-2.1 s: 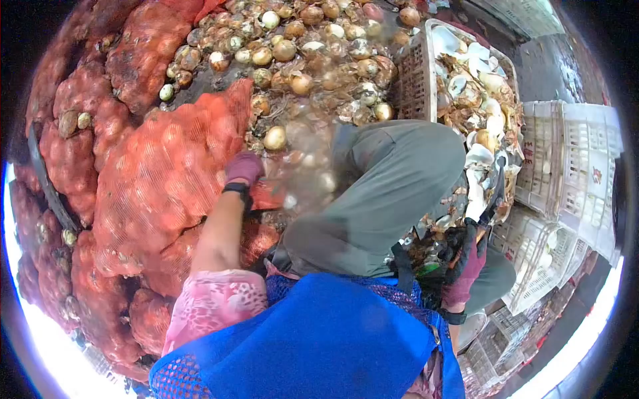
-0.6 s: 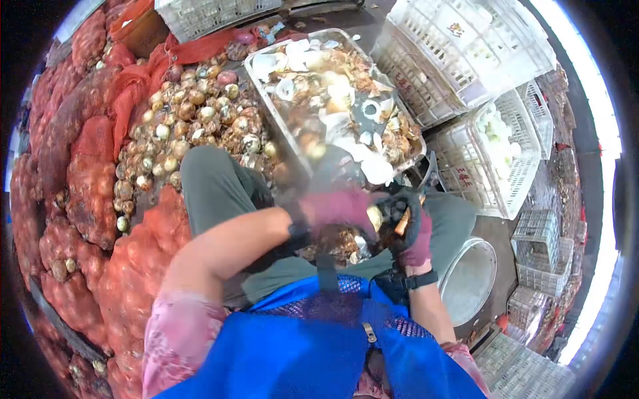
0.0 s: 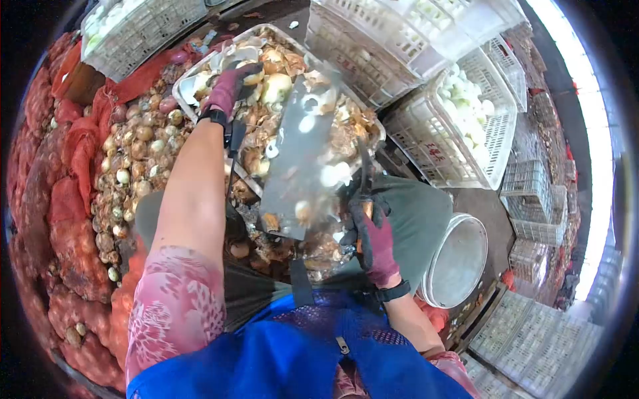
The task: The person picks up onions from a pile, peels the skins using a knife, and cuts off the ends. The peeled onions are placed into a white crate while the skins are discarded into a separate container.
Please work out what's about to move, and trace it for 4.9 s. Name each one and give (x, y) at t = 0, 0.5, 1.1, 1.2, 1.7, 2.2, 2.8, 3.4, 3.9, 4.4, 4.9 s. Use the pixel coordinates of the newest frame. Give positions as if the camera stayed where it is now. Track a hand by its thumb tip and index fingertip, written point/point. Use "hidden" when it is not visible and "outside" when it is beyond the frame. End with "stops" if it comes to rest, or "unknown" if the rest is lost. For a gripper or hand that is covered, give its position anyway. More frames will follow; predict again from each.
curved knife with wooden handle: (365, 185) (334, 199) (283, 203) (284, 204) (279, 199) (291, 200) (318, 198) (321, 219) (312, 219) (293, 207) (296, 202)
pale yellow onion: (253, 76) (276, 182) (264, 179) (263, 178) (261, 180) (268, 183) (285, 191) (282, 192) (276, 189) (275, 182) (280, 185)
left hand: (257, 64)/(257, 66) (282, 204)/(268, 165) (279, 205)/(257, 172) (276, 204)/(257, 176) (273, 205)/(257, 172) (279, 208)/(261, 176) (284, 211)/(298, 174) (289, 200)/(277, 171) (286, 212)/(268, 181) (281, 205)/(268, 176) (294, 208)/(278, 182)
right hand: (359, 211)/(357, 206) (334, 228)/(339, 215) (306, 228)/(305, 214) (306, 231)/(306, 216) (306, 234)/(308, 219) (306, 220)/(308, 204) (327, 225)/(334, 218) (325, 244)/(335, 234) (316, 241)/(326, 228) (312, 240)/(316, 227) (320, 232)/(319, 211)

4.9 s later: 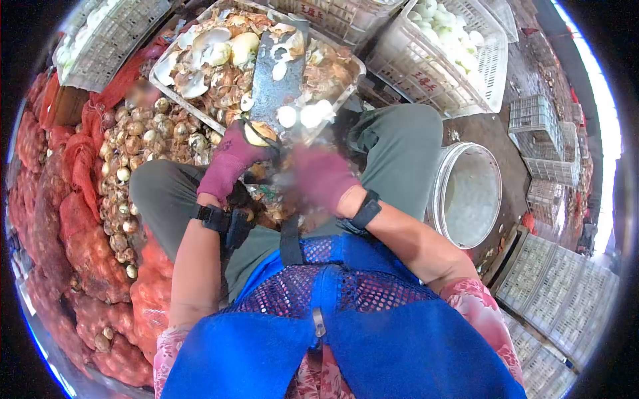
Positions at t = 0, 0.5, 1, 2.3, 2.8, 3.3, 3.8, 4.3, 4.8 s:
curved knife with wooden handle: (278, 146) (292, 145) (297, 147) (295, 166) (295, 160) (290, 151) (298, 146) (304, 149) (302, 140)
pale yellow onion: (260, 134) (256, 131) (267, 134) (258, 123) (263, 124) (263, 127) (265, 125) (246, 136) (265, 113)
left hand: (275, 151)/(256, 131) (270, 142)/(240, 118) (267, 141)/(249, 115) (249, 111)/(240, 121) (256, 117)/(242, 114) (260, 115)/(245, 112) (273, 122)/(254, 108) (232, 136)/(231, 121) (256, 106)/(251, 97)
right hand: (307, 172)/(304, 151) (304, 178)/(312, 159) (304, 175)/(313, 164) (306, 203)/(314, 189) (305, 194)/(317, 175) (307, 193)/(315, 172) (310, 181)/(318, 167) (318, 183)/(309, 168) (319, 177)/(327, 158)

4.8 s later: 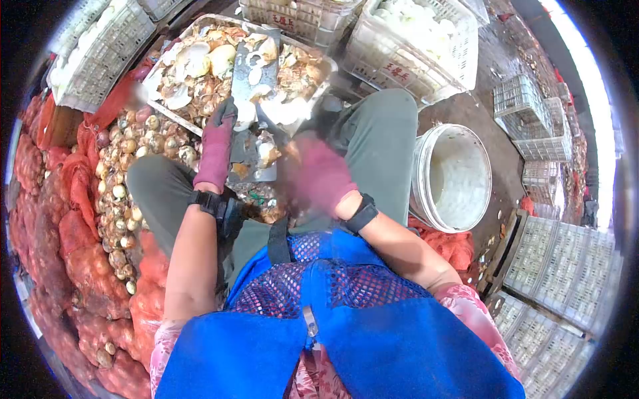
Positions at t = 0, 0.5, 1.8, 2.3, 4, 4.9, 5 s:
curved knife with wooden handle: (277, 133) (266, 124) (260, 127) (284, 133) (289, 139) (274, 145) (275, 141)
pale yellow onion: (243, 114) (239, 115) (235, 119) (245, 120) (257, 114) (233, 116) (236, 115)
left hand: (233, 107)/(229, 101) (225, 116)/(221, 117) (218, 127)/(219, 113) (226, 122)/(228, 112) (243, 120)/(242, 107) (211, 112)/(229, 84) (208, 106)/(223, 86)
right hand: (295, 166)/(302, 149) (293, 162)/(288, 136) (290, 188)/(281, 131) (305, 158)/(310, 151) (294, 171)/(297, 154) (311, 160)/(293, 177) (318, 155)/(299, 171)

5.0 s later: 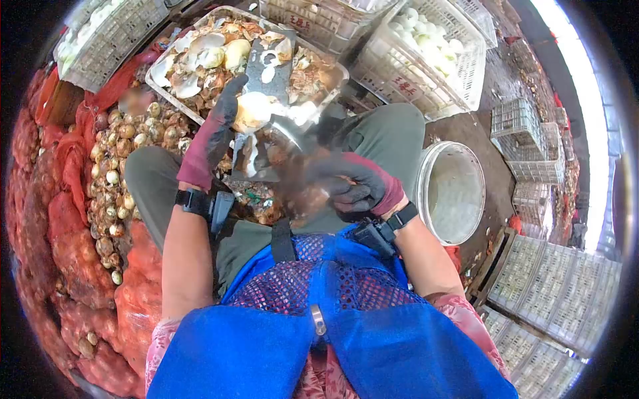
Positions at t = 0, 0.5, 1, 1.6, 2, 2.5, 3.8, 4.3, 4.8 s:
curved knife with wooden handle: (293, 143) (294, 141) (299, 144) (296, 135) (284, 144) (298, 130) (454, 121) (343, 73) (313, 97)
pale yellow onion: (252, 112) (255, 114) (266, 113) (265, 101) (266, 98) (222, 99) hidden hidden hidden
red mesh sack of onions: (139, 289) (139, 289) (139, 289) (139, 289) (139, 289) (139, 289) (139, 289) (134, 319) (141, 327)
left hand: (227, 99)/(241, 80) (225, 97)/(260, 91) (247, 107)/(256, 98) (240, 114)/(251, 103) (251, 105)/(262, 100) (239, 92)/(245, 87) (147, 213)/(148, 212) (191, 238)/(184, 232) (168, 281)/(168, 283)
right hand: (333, 160)/(313, 174) (331, 167)/(313, 179) (325, 171)/(305, 175) (315, 158)/(300, 164) (309, 162)/(296, 170) (310, 158)/(298, 155) (449, 132)/(456, 121) (341, 104)/(348, 88) (313, 133)/(319, 114)

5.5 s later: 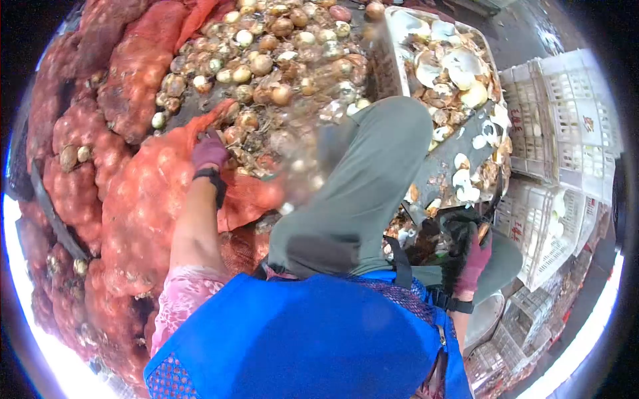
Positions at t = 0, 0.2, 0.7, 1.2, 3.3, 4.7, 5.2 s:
curved knife with wooden handle: (489, 212) (489, 213) (491, 208) (500, 234) (463, 214) (499, 169) (496, 203)
large brown onion: hidden (216, 131) (261, 119) (514, 133) (486, 167) (470, 168) (459, 174)
red mesh sack of onions: (160, 204) (160, 186) (199, 191) stops
left hand: (224, 150)/(212, 131) (227, 148)/(215, 126) (229, 112)/(261, 102) (524, 148)/(512, 111) (492, 140)/(497, 154) (485, 163)/(481, 146) (447, 193)/(464, 144)
right hand: (472, 230)/(481, 224) (471, 231)/(481, 226) (473, 227)/(481, 221) (483, 249)/(494, 238) (443, 243)/(444, 221) (470, 204)/(474, 193) (484, 217)/(489, 212)

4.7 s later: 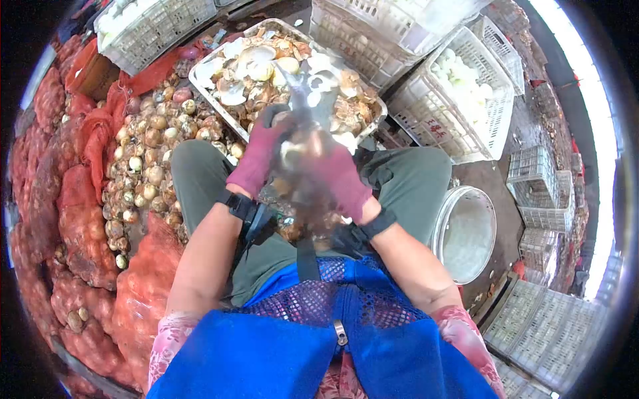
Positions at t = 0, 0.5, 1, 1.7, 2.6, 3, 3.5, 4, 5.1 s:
curved knife with wooden handle: (302, 108) (344, 130) (306, 156) (314, 151) (328, 158) (315, 158) (300, 178) (306, 165) (323, 159)
large brown onion: (290, 130) (301, 140) (296, 139) (300, 137) (291, 145) (289, 144) (280, 135) (283, 134) (274, 141)
left hand: (292, 115)/(288, 106) (304, 162)/(287, 116) (305, 158)/(285, 133) (303, 153)/(285, 132) (297, 151)/(276, 125) (294, 150)/(272, 125) (276, 121)/(272, 132) (277, 118)/(276, 132) (268, 133)/(263, 127)
right hand: (298, 156)/(305, 143) (340, 150)/(349, 141) (330, 188)/(333, 178) (331, 168)/(331, 165) (330, 184)/(338, 180) (323, 184)/(331, 179) (313, 204)/(321, 195) (317, 202)/(326, 181) (321, 184)/(324, 178)

